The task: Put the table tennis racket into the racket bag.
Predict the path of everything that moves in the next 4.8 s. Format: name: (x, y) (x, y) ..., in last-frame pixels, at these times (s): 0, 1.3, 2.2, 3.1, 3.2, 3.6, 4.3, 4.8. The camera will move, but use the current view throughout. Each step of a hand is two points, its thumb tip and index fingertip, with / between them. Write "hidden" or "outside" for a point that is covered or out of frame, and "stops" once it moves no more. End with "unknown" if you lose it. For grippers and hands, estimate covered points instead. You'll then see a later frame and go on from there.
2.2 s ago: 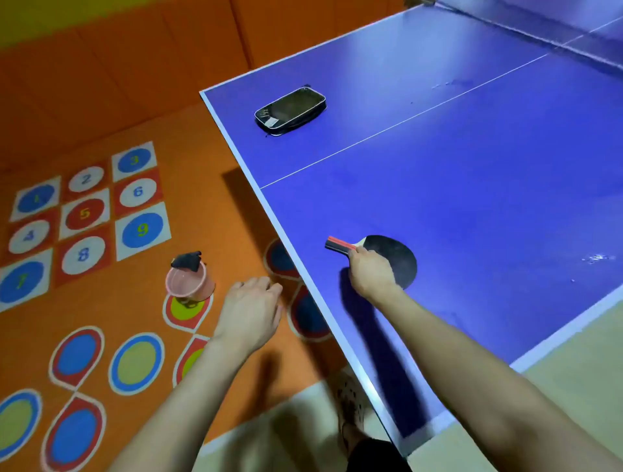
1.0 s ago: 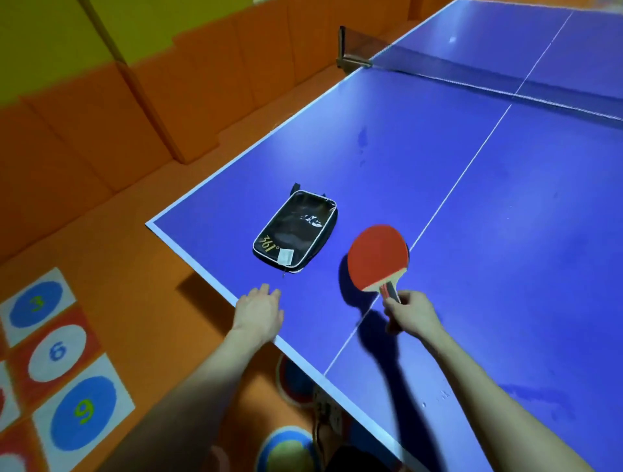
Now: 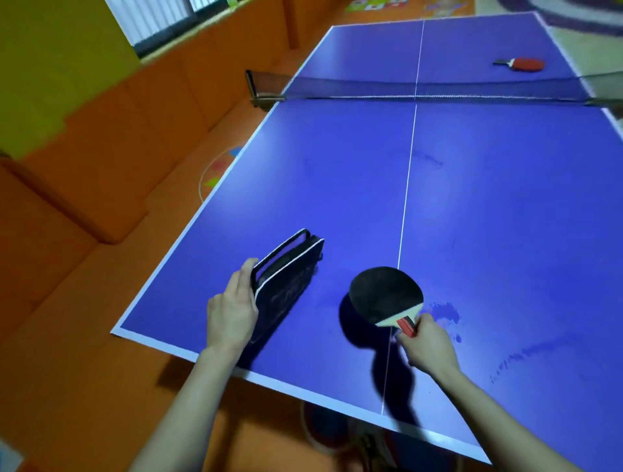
red and black table tennis racket: (388, 300) outside outside outside outside outside outside outside
black racket bag with white trim: (279, 282) outside outside outside outside outside outside outside
left hand: (245, 286)/(249, 264) outside outside outside outside outside outside outside
right hand: (403, 336)/(416, 335) outside outside outside outside outside outside outside

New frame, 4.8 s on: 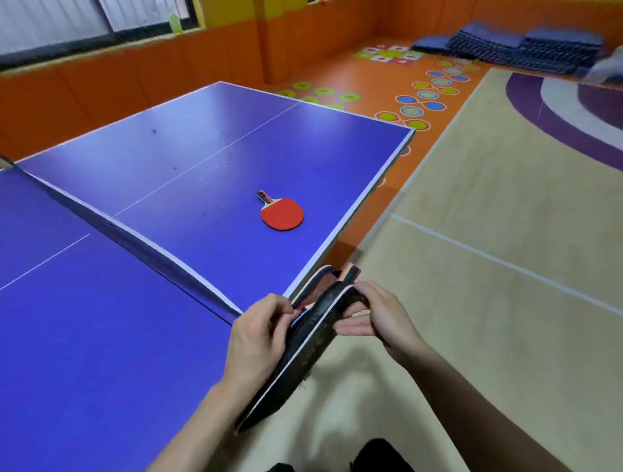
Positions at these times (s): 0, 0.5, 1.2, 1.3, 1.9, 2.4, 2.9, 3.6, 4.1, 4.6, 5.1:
red and black table tennis racket: (313, 297) (295, 191) (249, 207) (246, 203) (224, 179) (171, 241) (107, 316) hidden hidden hidden hidden
black racket bag with white trim: (297, 346) (297, 199) (248, 219) (252, 212) (214, 192) (170, 239) (109, 323) (45, 471) outside hidden hidden
red and black table tennis racket: (280, 212) (280, 212) (280, 212) (280, 212) (279, 215) (262, 213) (197, 227) (91, 433) outside outside hidden
left hand: (291, 308)/(285, 316) (268, 214)/(281, 199) (248, 242)/(250, 225) (240, 229)/(246, 220) (195, 223)/(203, 212) (151, 265)/(164, 249) (128, 322)/(116, 312) (20, 451)/(44, 409) outside unknown
right hand: (359, 283)/(346, 290) (314, 173)/(312, 185) (270, 208)/(265, 218) (278, 198)/(272, 210) (278, 233)/(302, 213) (275, 202)/(278, 212) (210, 249)/(206, 236) (89, 443)/(127, 452) outside unknown

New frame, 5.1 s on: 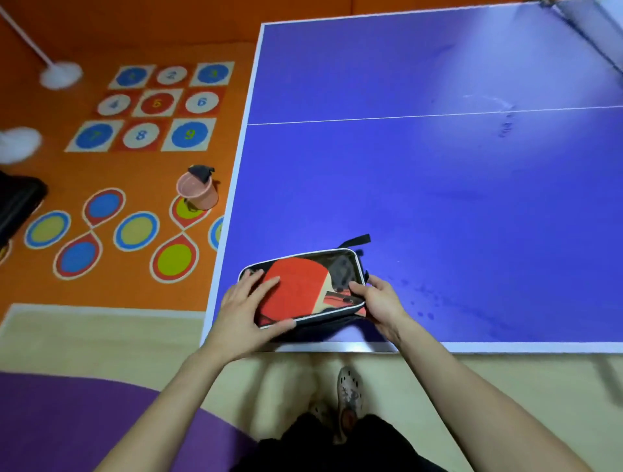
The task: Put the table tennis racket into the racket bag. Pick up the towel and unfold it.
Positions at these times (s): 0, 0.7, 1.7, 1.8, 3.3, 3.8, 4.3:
red and black table tennis racket: (297, 290) (261, 301) (249, 314) stops
black racket bag with white trim: (304, 292) (263, 303) (264, 310) stops
dark gray towel: (201, 172) (201, 172) (201, 172) (201, 172) hidden hidden (188, 69)
left hand: (290, 318)/(276, 275) (222, 321)/(215, 290) (162, 278)/(169, 259) (153, 262)/(160, 245) (172, 168)/(173, 169) (166, 149)/(167, 152) (166, 44)/(167, 38)
right hand: (351, 289)/(348, 284) (318, 311)/(322, 309) (257, 270)/(267, 264) (233, 261)/(240, 255) unknown

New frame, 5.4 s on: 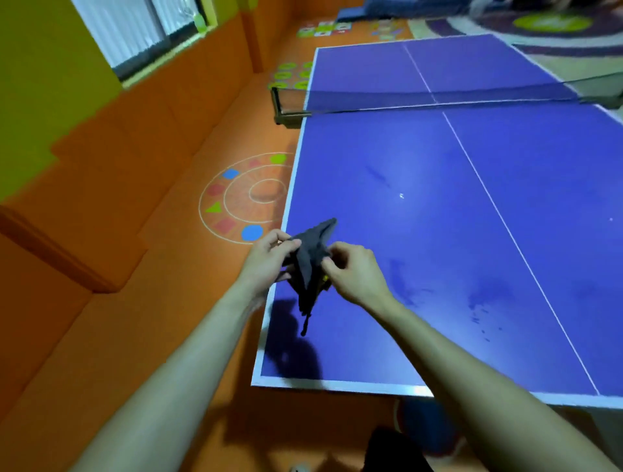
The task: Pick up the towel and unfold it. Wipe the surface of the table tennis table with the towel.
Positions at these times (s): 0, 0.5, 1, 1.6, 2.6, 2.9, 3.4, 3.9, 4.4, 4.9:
dark gray towel: (311, 263) (323, 194) (279, 177) (261, 197) (331, 205) (394, 245) (416, 312) (556, 350) (479, 314) (456, 304)
left hand: (299, 245)/(294, 249) (275, 162)/(271, 170) (265, 173)/(269, 162) (286, 180)/(290, 176) (344, 210)/(363, 204) (381, 266)/(403, 259) (397, 283)/(419, 275) (418, 297)/(453, 267) (419, 296)/(456, 265) (418, 291)/(460, 265)
right hand: (325, 260)/(329, 269) (395, 219)/(389, 221) (392, 220)/(383, 214) (369, 247)/(367, 253) (368, 258)/(377, 255) (444, 320)/(441, 302) (388, 315)/(413, 302) (548, 344)/(592, 360) (449, 324)/(469, 305) (423, 306)/(444, 295)

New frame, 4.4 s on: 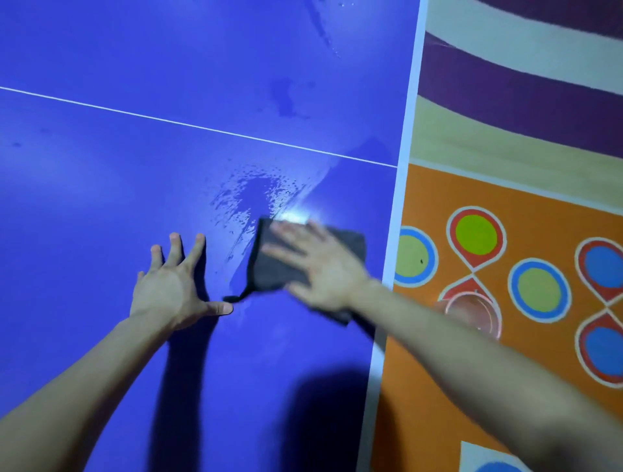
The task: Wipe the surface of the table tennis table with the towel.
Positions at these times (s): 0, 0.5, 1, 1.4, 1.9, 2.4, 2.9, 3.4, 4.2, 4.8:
dark gray towel: (307, 267) (290, 293) (288, 206) (281, 161) (297, 221) (233, 182) (260, 265) (349, 236) (254, 392) (242, 267)
left hand: (238, 311)/(202, 229) (230, 313)/(203, 226) (199, 305)/(176, 218) (201, 304)/(177, 219) (199, 304)/(177, 218) (201, 304)/(178, 218) (201, 306)/(180, 219) (200, 306)/(178, 220) (183, 324)/(160, 257) (159, 442)/(83, 359)
right hand: (290, 281)/(269, 243) (257, 315)/(247, 272) (251, 206)/(249, 171) (250, 160)/(247, 131) (274, 217)/(267, 184) (208, 175)/(215, 144) (230, 260)/(234, 220) (323, 223)/(335, 189) (228, 422)/(201, 378) (212, 278)/(200, 238)

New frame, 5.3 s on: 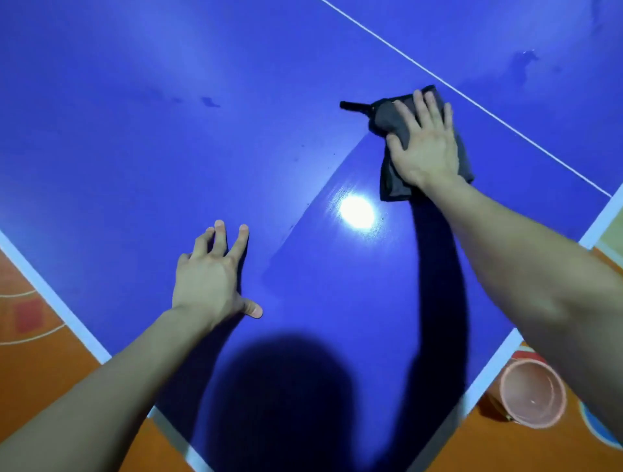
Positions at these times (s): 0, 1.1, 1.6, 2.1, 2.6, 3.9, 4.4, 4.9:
dark gray towel: (420, 144) (415, 291) (287, 461) (434, 388) (473, 331) outside (202, 406) (359, 244)
left hand: (270, 316)/(246, 219) (268, 316)/(246, 221) (259, 342)/(240, 277) (252, 423)/(245, 312) (253, 422)/(244, 312) (245, 420)/(247, 319) (160, 343)/(192, 266) (184, 322)/(226, 232)
right hand: (391, 132)/(402, 100) (395, 284)/(390, 242) (257, 462)/(249, 414) (405, 365)/(432, 331) (447, 314)/(464, 278) outside (185, 381)/(219, 353) (345, 215)/(390, 212)

